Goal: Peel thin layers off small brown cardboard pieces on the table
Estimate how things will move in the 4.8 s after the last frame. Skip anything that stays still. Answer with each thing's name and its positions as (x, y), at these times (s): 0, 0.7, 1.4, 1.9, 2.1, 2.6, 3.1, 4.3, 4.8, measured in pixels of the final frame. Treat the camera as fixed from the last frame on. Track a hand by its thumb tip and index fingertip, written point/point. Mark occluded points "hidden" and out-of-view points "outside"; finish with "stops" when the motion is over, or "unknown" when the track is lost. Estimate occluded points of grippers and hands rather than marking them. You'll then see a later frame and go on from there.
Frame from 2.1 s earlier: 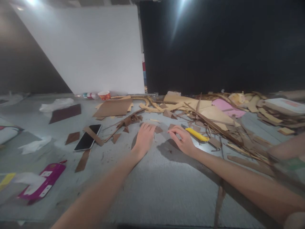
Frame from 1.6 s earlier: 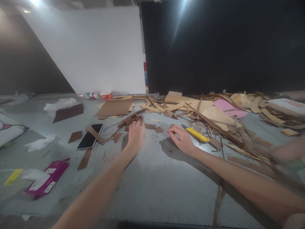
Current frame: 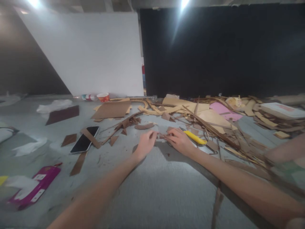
left hand: (155, 132)/(158, 136) (166, 136)/(162, 142) (163, 134)/(163, 141) (165, 136)/(164, 145) (164, 135)/(164, 142) (168, 141)/(164, 138) (166, 138)/(163, 135) (186, 163)/(191, 148) (207, 192)/(219, 170)
right hand: (165, 139)/(164, 140) (164, 137)/(168, 139) (165, 139)/(164, 136) (165, 139)/(163, 140) (166, 138)/(165, 139) (166, 139)/(165, 139) (165, 139)/(166, 138) (159, 139)/(160, 133) (158, 140)/(157, 134)

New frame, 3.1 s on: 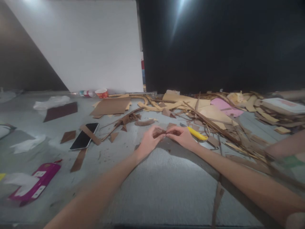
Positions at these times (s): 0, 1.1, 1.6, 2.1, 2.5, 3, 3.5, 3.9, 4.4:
left hand: (166, 134)/(163, 132) (187, 159)/(192, 144) (208, 186)/(220, 166) (175, 141)/(177, 125) (163, 129)/(163, 126) (163, 132)/(163, 130) stops
right hand: (166, 135)/(166, 135) (159, 135)/(160, 129) (158, 136)/(158, 130) unknown

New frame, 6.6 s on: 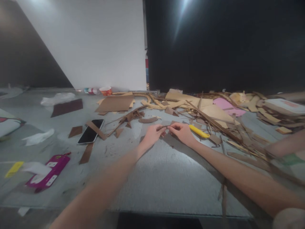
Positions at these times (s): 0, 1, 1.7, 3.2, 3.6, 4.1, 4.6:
left hand: (168, 127)/(165, 133) (166, 128)/(164, 134) (165, 140)/(170, 135) (165, 140)/(168, 133) (164, 140)/(168, 134) stops
right hand: (168, 128)/(169, 132) (168, 128)/(169, 134) (168, 129)/(171, 132) (171, 131)/(169, 130) (174, 130)/(168, 131) (173, 132)/(168, 134) (173, 134)/(170, 136)

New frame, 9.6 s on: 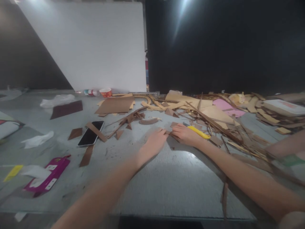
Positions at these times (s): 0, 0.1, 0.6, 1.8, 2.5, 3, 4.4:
right hand: (171, 135)/(172, 138) (171, 134)/(171, 137) (170, 132)/(173, 134) (170, 135)/(175, 142) (170, 133)/(176, 141) (174, 124)/(173, 131) (171, 133)/(173, 137)

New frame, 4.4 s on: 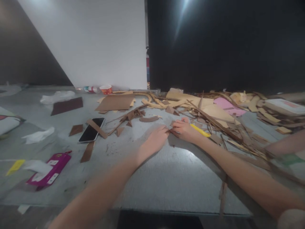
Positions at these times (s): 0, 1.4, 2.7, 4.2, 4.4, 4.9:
curved brown cardboard strip: (149, 120) (149, 120) (149, 120) (166, 126) stops
right hand: (171, 130)/(173, 134) (173, 131)/(173, 135) (169, 128)/(170, 132) (174, 124)/(174, 126) (174, 125)/(173, 127) (172, 126)/(171, 127)

